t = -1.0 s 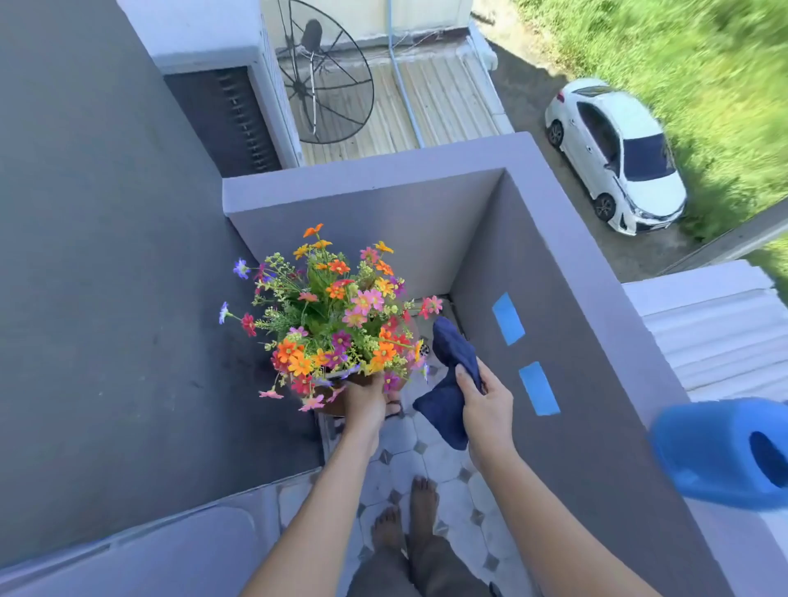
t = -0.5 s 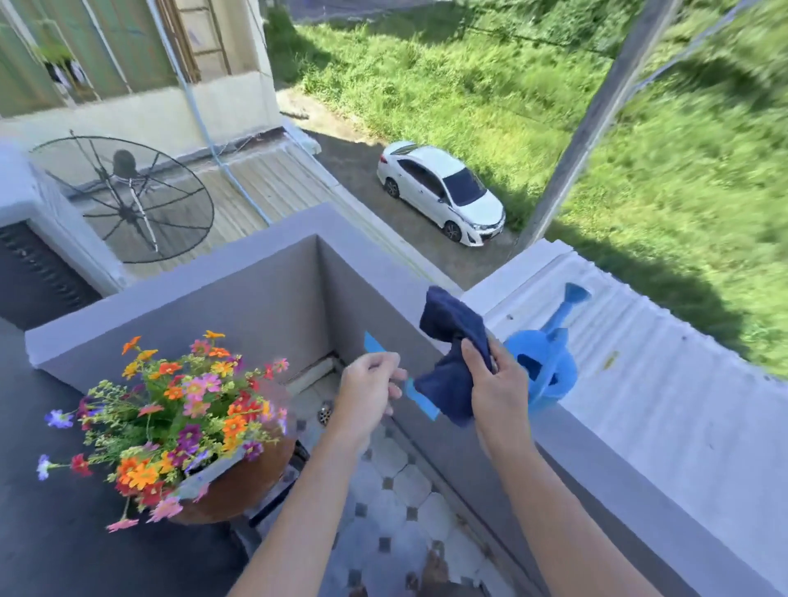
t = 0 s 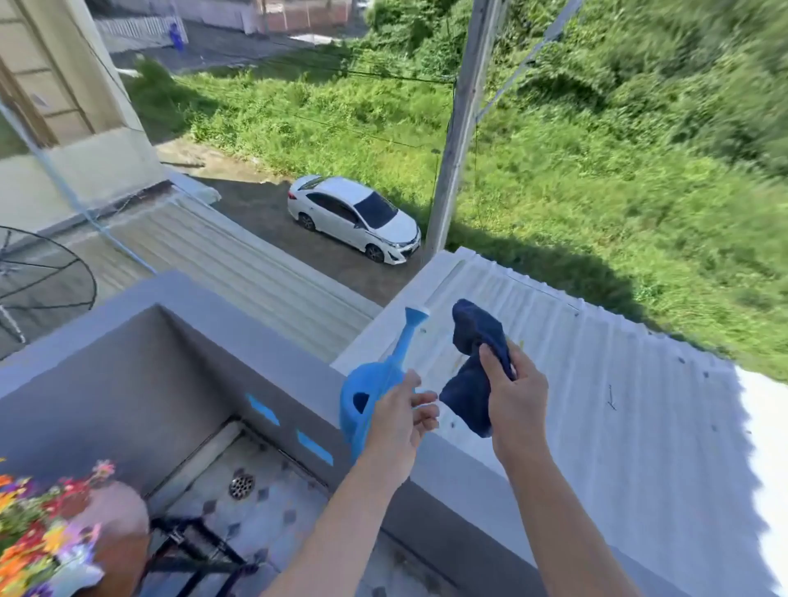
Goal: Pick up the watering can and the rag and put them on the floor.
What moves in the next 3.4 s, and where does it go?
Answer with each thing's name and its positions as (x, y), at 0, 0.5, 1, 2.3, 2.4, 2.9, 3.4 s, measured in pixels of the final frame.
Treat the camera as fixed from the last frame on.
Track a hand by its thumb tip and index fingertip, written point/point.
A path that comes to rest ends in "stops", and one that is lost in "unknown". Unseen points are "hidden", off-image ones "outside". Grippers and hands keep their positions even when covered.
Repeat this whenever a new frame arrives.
blue plastic watering can: (373, 400) (367, 400) (225, 423) (248, 492) (247, 491) (251, 503) (251, 503)
dark blue rag: (475, 367) (447, 363) (315, 378) (270, 489) (266, 488) (238, 486) (235, 484)
left hand: (416, 374)/(424, 385) (376, 371)/(395, 369) (204, 403)/(230, 402) (247, 488)/(249, 491) (244, 485)/(248, 489) (223, 489)/(224, 489) (243, 497)/(235, 497)
right hand: (483, 352)/(484, 338) (454, 350)/(452, 332) (322, 364)/(317, 348) (266, 482)/(271, 473) (264, 481)/(267, 474) (238, 476)/(232, 476) (255, 484)/(243, 470)

